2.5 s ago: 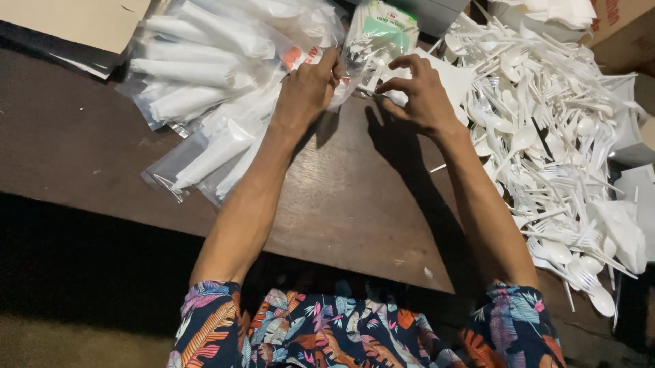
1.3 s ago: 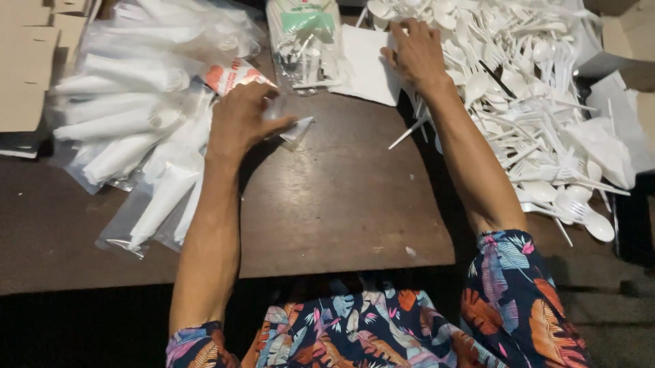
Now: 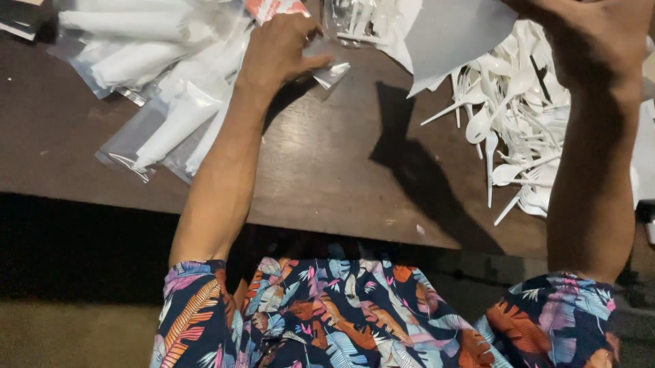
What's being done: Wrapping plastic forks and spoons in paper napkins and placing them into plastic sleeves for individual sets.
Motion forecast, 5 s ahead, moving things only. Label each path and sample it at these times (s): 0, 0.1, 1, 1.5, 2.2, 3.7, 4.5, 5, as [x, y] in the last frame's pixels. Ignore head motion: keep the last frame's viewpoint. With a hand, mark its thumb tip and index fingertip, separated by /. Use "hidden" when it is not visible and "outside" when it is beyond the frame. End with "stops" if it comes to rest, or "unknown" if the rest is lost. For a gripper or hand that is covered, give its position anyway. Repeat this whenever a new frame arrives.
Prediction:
white paper napkin: hidden hidden [425, 152] [387, 125] [371, 146] stops
left hand: [330, 61]/[312, 41] [330, 61]/[310, 44] [346, 37]/[330, 47] [347, 45]/[324, 48] [336, 52]/[314, 54] [328, 45]/[318, 40] [326, 52]/[320, 45] [332, 47]/[324, 44]

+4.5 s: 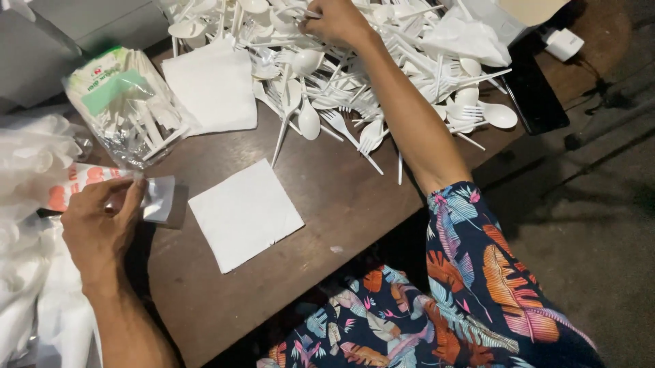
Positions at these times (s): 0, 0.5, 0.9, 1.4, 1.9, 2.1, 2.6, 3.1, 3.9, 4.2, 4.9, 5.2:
white paper napkin: [246, 215] [246, 215] [246, 215] [246, 215] [246, 215] [246, 215] [246, 215] [246, 215] [246, 215] [245, 215] [234, 220] [232, 221]
white plastic spoon: hidden hidden hidden [199, 234] [213, 243] [214, 248] [212, 255] stops
white plastic fork: hidden hidden hidden [239, 195] [249, 204] [247, 213] [222, 177] [226, 238] [236, 230] [244, 229] stops
red-printed pack of plastic sleeves: [111, 189] [111, 189] [111, 199] [145, 207] [157, 201] [161, 200] [154, 203] [151, 211] [121, 213] stops
left hand: [140, 183]/[132, 181] [137, 178]/[131, 180] [135, 178]/[123, 187] [184, 200]/[175, 198] [187, 197]/[176, 192] [192, 201]/[176, 195] [194, 203]/[176, 195] [192, 231]/[178, 200] [204, 200]/[194, 192] [206, 198]/[196, 198] [190, 204]/[182, 192] [190, 204]/[181, 193]
right hand: [300, 27]/[317, 31] outside unknown

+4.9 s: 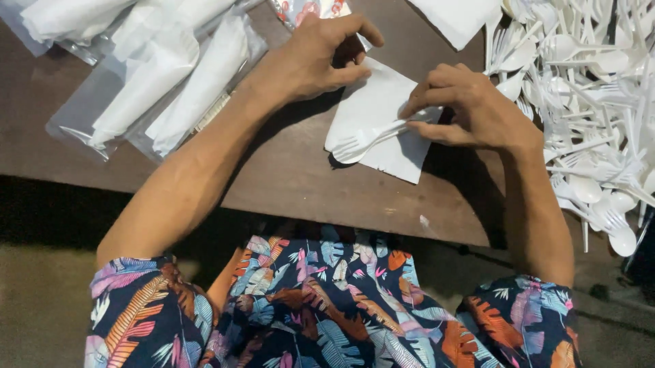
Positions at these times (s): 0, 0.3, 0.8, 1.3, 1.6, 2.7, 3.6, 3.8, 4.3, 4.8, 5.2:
white paper napkin: [381, 119] [379, 118] [378, 119] [377, 119] [380, 118] [406, 145] [397, 140] [395, 141] [380, 114] [376, 76] [380, 88]
white plastic spoon: [370, 144] [370, 144] [369, 141] [370, 137] [368, 129] hidden hidden hidden [369, 93] [371, 31] [390, 34]
white plastic fork: [377, 133] [372, 135] [375, 138] [375, 134] [372, 126] hidden hidden hidden [373, 92] [371, 34] [385, 42]
left hand: [366, 66]/[375, 48] [368, 66]/[375, 48] [367, 68]/[374, 50] [370, 68]/[377, 50] [374, 71]/[380, 49] [407, 151]/[418, 129] [387, 131]/[381, 118] [389, 134]/[382, 117] [356, 16]/[409, 55] [409, 65]/[405, 49] [410, 96]/[411, 73]
right hand: [413, 133]/[406, 119] [402, 144]/[396, 127] [404, 138]/[395, 128] [408, 145]/[396, 120] [401, 131]/[397, 113] [426, 125]/[421, 113] [408, 127]/[403, 109] [412, 133]/[403, 113] [410, 115]/[426, 92] [406, 81]/[409, 77] [401, 112]/[400, 99]

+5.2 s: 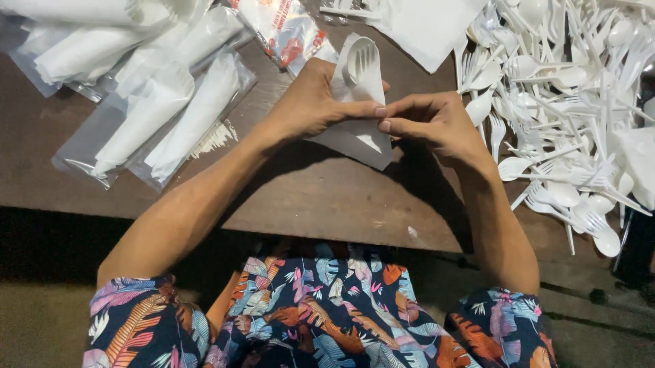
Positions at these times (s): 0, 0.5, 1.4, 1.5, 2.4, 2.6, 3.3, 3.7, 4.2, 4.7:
white paper napkin: [358, 107] [384, 84] [400, 86] [405, 88] [377, 93] [373, 88] [373, 81] [371, 87] [372, 91] [367, 91]
white plastic spoon: [360, 61] [406, 23] [382, 31] [398, 24] [365, 39] [351, 30] [342, 11] [360, 33] [377, 48] [375, 46]
white plastic fork: [360, 67] [405, 28] [383, 36] [398, 30] [366, 45] [354, 34] [344, 15] [362, 38] [376, 56] [373, 54]
left hand: [385, 113]/[386, 94] [370, 102]/[363, 106] [399, 127]/[415, 114] [385, 114]/[402, 110] [385, 88]/[384, 80] [380, 77]/[376, 68] [377, 68]/[372, 56] [389, 93]/[377, 61] [390, 104]/[386, 61] [386, 97]/[373, 76]
right hand: [380, 129]/[379, 117] [407, 101]/[409, 94] [384, 112]/[390, 110] [384, 106]/[393, 102] [370, 116]/[369, 106] [386, 100]/[371, 102] [400, 100]/[397, 63] [386, 97]/[385, 82] [377, 102]/[386, 92] [355, 124]/[358, 104]

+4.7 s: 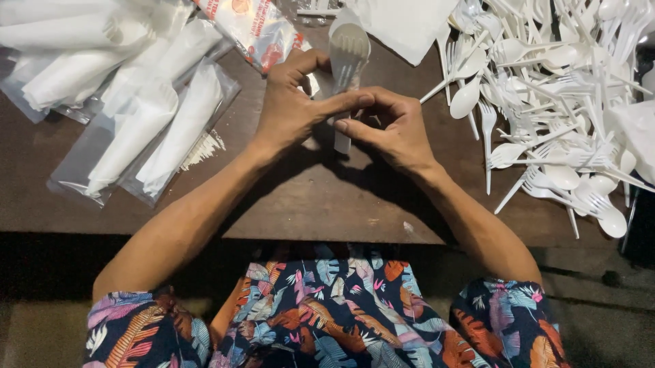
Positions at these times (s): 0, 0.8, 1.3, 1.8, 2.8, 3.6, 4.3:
white paper napkin: [346, 90] [393, 67] [389, 86] [380, 96] [398, 145] [377, 134] [390, 133]
white plastic spoon: [349, 45] [440, 18] [445, 48] [440, 57] hidden hidden hidden
white plastic fork: [348, 53] [439, 23] [444, 48] [439, 58] hidden hidden [422, 144]
red-printed pack of plastic sleeves: [256, 29] [256, 29] [256, 29] [256, 29] [256, 29] [256, 29] outside
left hand: [365, 95]/[350, 75] [365, 96]/[356, 94] [364, 117]/[365, 106] [362, 95]/[363, 100] [376, 139]/[378, 134] [326, 166]/[340, 131] [276, 49]/[267, 45]
right hand: [337, 125]/[339, 104] [378, 89]/[381, 74] [426, 58]/[421, 61] [421, 67]/[419, 73] [417, 139]/[417, 118] [410, 152]/[398, 143] [300, 72]/[287, 44]

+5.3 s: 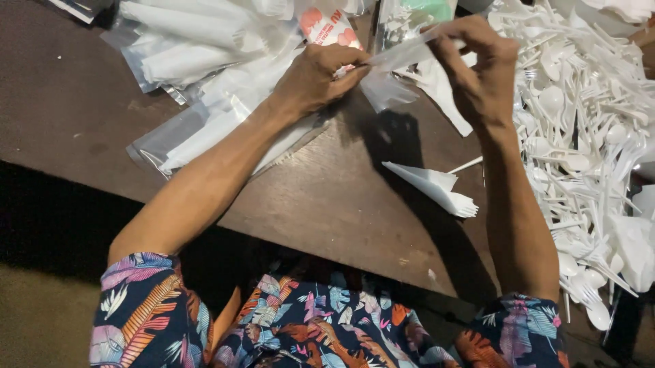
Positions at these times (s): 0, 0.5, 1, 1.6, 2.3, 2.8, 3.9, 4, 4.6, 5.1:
white paper napkin: [427, 184] [427, 184] [427, 184] [427, 184] [427, 184] [427, 184] [442, 189] [436, 189] [431, 190] [455, 178]
clear plastic sleeve: [401, 53] [473, 104] [441, 159] [409, 174] [421, 158] [422, 147] [404, 185] [402, 187] [403, 188] [419, 161]
red-printed pack of plastic sleeves: [340, 43] [357, 60] stops
left hand: [368, 72]/[373, 63] [452, 119]/[470, 25] [463, 144]/[479, 122] [442, 166]/[448, 151] [450, 139]/[436, 153] [420, 173]/[441, 135] [415, 206]/[421, 183] [416, 209]/[419, 186] [418, 204]/[418, 182] [428, 181]/[446, 155]
right hand: [432, 34]/[429, 32] [502, 64]/[509, 68] [480, 136]/[486, 116] [476, 172]/[475, 163] [446, 168]/[451, 146] [442, 171]/[456, 139] [450, 181]/[452, 178] [448, 188]/[449, 181] [445, 203]/[444, 195] [473, 200]/[477, 193]

